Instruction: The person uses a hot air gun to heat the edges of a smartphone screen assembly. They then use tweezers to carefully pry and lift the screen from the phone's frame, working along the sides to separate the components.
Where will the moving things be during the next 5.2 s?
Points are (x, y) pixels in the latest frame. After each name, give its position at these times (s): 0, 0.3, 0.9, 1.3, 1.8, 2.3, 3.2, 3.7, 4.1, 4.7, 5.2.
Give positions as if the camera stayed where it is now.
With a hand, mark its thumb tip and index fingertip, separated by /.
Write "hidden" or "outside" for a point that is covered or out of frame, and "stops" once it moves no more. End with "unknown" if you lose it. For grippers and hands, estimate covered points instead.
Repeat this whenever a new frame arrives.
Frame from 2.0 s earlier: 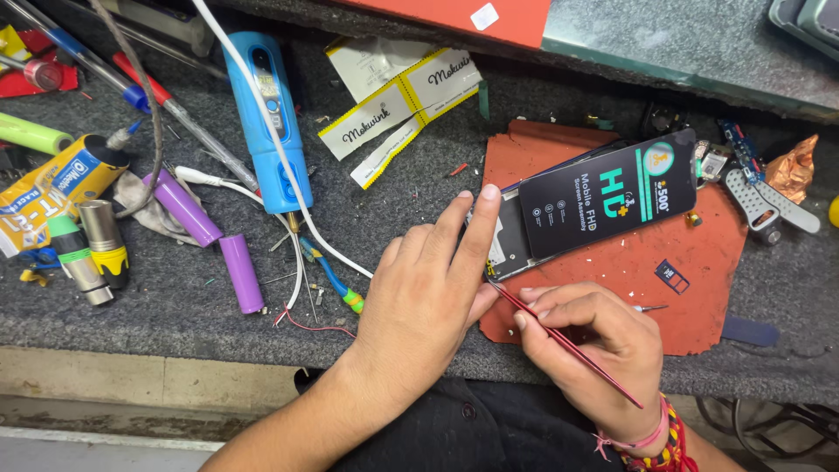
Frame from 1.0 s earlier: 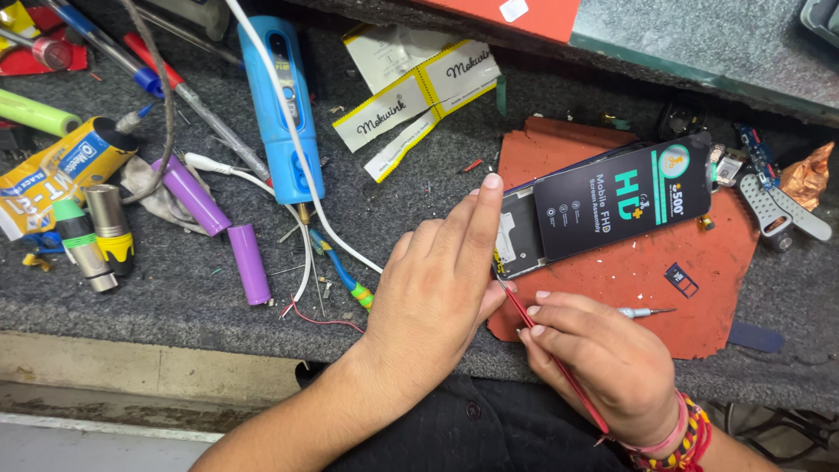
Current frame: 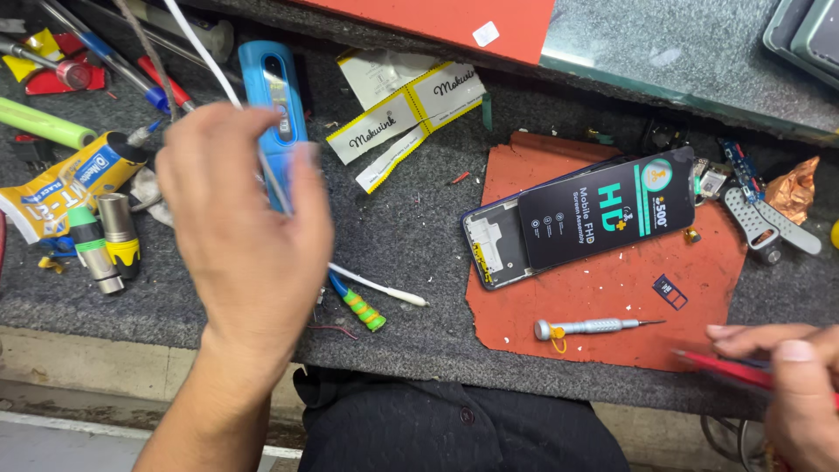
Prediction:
red tweezers: (747, 374) (794, 332) (723, 294) stops
blue rotary tool with metal rod: (278, 127) (278, 127) (196, 214) (347, 444) (596, 436) (630, 433) (616, 417) (609, 417) (610, 419) (608, 420) (615, 422)
left hand: (297, 156)/(262, 125) (294, 166)/(243, 120) (143, 260)/(162, 205) outside/(336, 400) (508, 232)/(510, 204) (474, 273)/(512, 179) (468, 272)/(504, 183) (467, 275)/(506, 185) (468, 274)/(503, 185) (467, 274)/(501, 185) (465, 276)/(496, 187)
right hand: (787, 357)/(764, 375) (750, 302)/(775, 329) (742, 308)/(759, 307) (590, 443)/(607, 416) (608, 456)/(581, 399) (622, 456)/(621, 405) (600, 442)/(606, 366) (606, 434)/(591, 366) (605, 436)/(590, 368) (603, 437)/(589, 369) (609, 437)/(595, 376)

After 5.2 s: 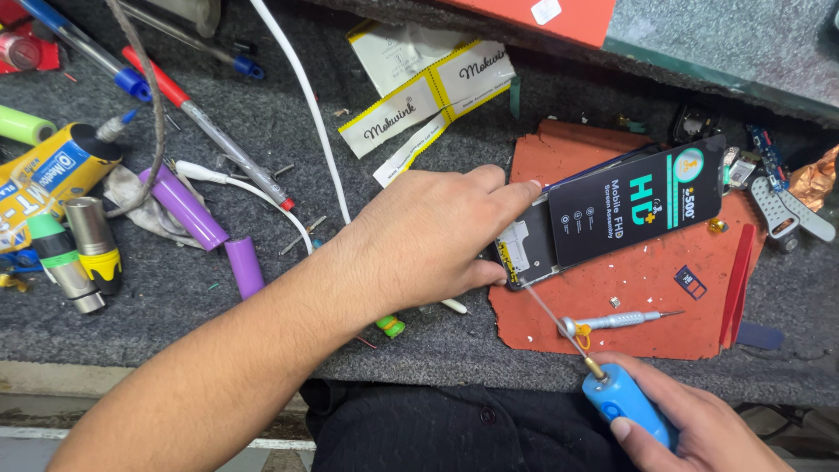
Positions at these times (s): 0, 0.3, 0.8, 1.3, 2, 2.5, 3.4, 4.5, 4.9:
red tweezers: (737, 285) (737, 285) (737, 285) (737, 285) (737, 285) (737, 285) (737, 285) (682, 383) (612, 354)
blue rotary tool with metal rod: (631, 413) (631, 436) (626, 447) (620, 450) (613, 444) (609, 438) outside (824, 294) (824, 294)
left hand: (495, 283)/(532, 185) (501, 288)/(532, 182) (504, 297)/(522, 174) (503, 295)/(527, 177) (504, 297)/(527, 177) (505, 301)/(529, 177) (529, 321)/(516, 189) (517, 306)/(509, 219) (517, 307)/(509, 222)
right hand: (625, 427)/(606, 365) (633, 437)/(603, 381) (625, 442)/(599, 376) (616, 445)/(594, 376) (608, 446)/(587, 369) (605, 443)/(585, 364) (809, 329)/(838, 314) (626, 360)/(656, 361) (566, 338)/(597, 344)

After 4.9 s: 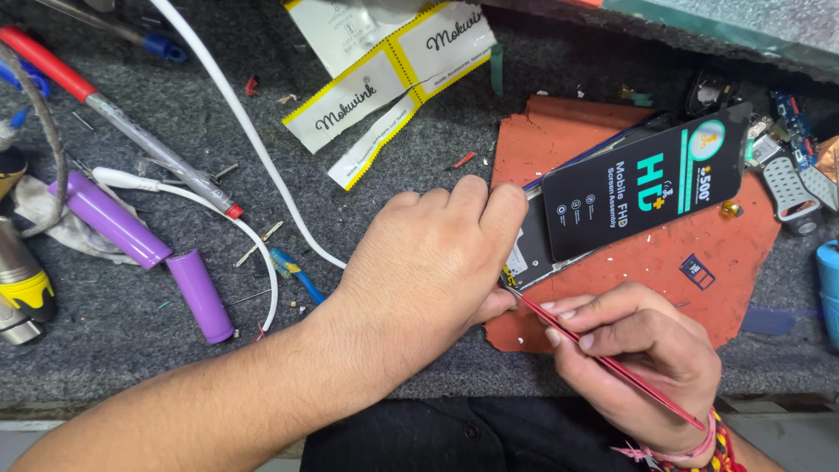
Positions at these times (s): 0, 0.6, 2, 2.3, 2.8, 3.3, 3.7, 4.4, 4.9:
red tweezers: (606, 359) (604, 360) (583, 368) (579, 371) (564, 352) (534, 322) (527, 315) (508, 284) (500, 276)
left hand: (507, 312)/(496, 226) (507, 311)/(497, 225) (502, 310)/(492, 226) (504, 313)/(491, 228) (502, 313)/(492, 228) (500, 304)/(492, 228) (497, 302)/(489, 226) (492, 293)/(487, 228) (487, 292)/(499, 198)
right hand: (558, 339)/(590, 348) (557, 340)/(590, 348) (548, 352)/(572, 351) (546, 361)/(568, 360) (562, 378)/(549, 344) (571, 384)/(529, 340) (563, 382)/(524, 338) (539, 358)/(507, 327) (532, 345)/(500, 314)

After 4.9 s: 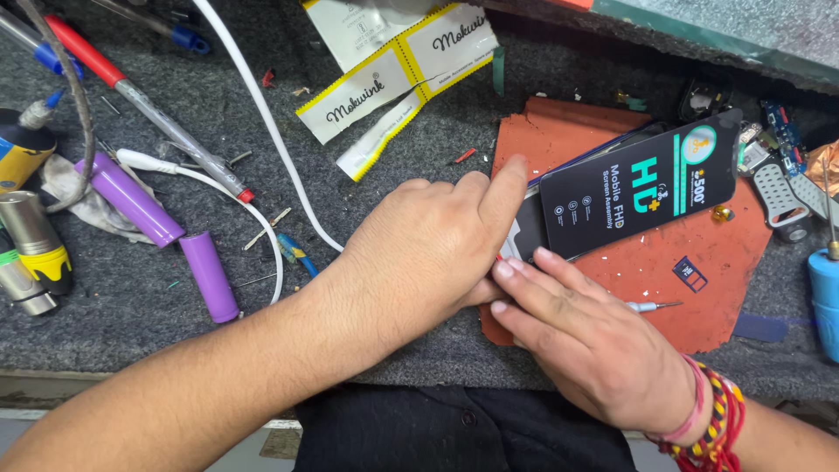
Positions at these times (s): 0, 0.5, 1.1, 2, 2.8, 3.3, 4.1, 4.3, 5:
red tweezers: (502, 266) (494, 257) (528, 270) (587, 294) (550, 303) (541, 300) (517, 312) (538, 312) (559, 306)
left hand: (488, 283)/(502, 189) (494, 253)/(517, 116) (487, 275)/(516, 111) (485, 252)/(464, 220) (486, 246)/(460, 216) (485, 248)/(464, 214) (483, 243)/(463, 211) (486, 249)/(461, 212) (485, 251)/(459, 215)
right hand: (532, 336)/(500, 304) (525, 327)/(492, 298) (512, 311)/(492, 283) (547, 271)/(571, 275) (516, 280)/(533, 288) (508, 289)/(527, 294) (486, 304)/(504, 308) (502, 283)/(525, 299) (513, 263)/(546, 285)

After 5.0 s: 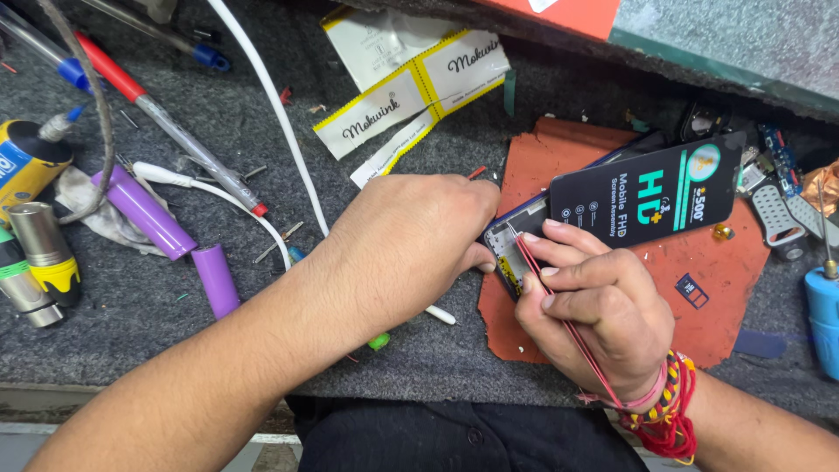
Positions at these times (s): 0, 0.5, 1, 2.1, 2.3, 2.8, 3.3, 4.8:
right hand: (518, 273)/(551, 295) (515, 275)/(547, 300) (505, 285)/(536, 308) (510, 289)/(545, 313) (515, 286)/(550, 310) (510, 285)/(545, 311) (508, 290)/(545, 313) (505, 292)/(537, 316)

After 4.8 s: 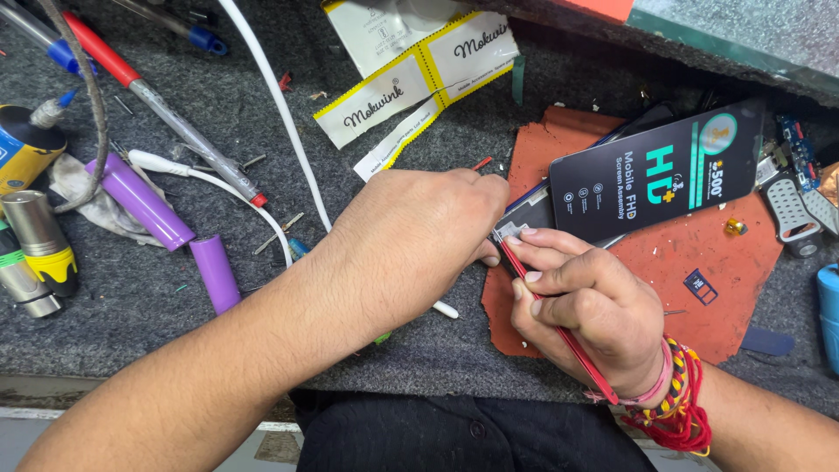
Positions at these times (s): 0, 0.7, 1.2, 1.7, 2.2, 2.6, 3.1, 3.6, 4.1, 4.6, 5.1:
red tweezers: (556, 319) (565, 330) (588, 364) (612, 381) (603, 355) (585, 317) (577, 320) (602, 323) (579, 313) (638, 318) (630, 306)
left hand: (499, 254)/(477, 215) (490, 246)/(476, 214) (493, 250)/(477, 217) (494, 253)/(478, 220) (491, 245)/(478, 218) (487, 239)/(479, 213) (483, 236)/(477, 216) (489, 243)/(477, 216) (488, 252)/(478, 218) (489, 243)/(480, 219) (488, 257)/(482, 208)
right hand: (510, 285)/(543, 309) (519, 293)/(555, 317) (541, 322)/(577, 348) (564, 338)/(597, 364) (547, 324)/(589, 339) (529, 284)/(563, 299) (525, 292)/(557, 305) (540, 291)/(573, 306) (526, 288)/(561, 302) (580, 282)/(616, 300) (594, 286)/(637, 306)

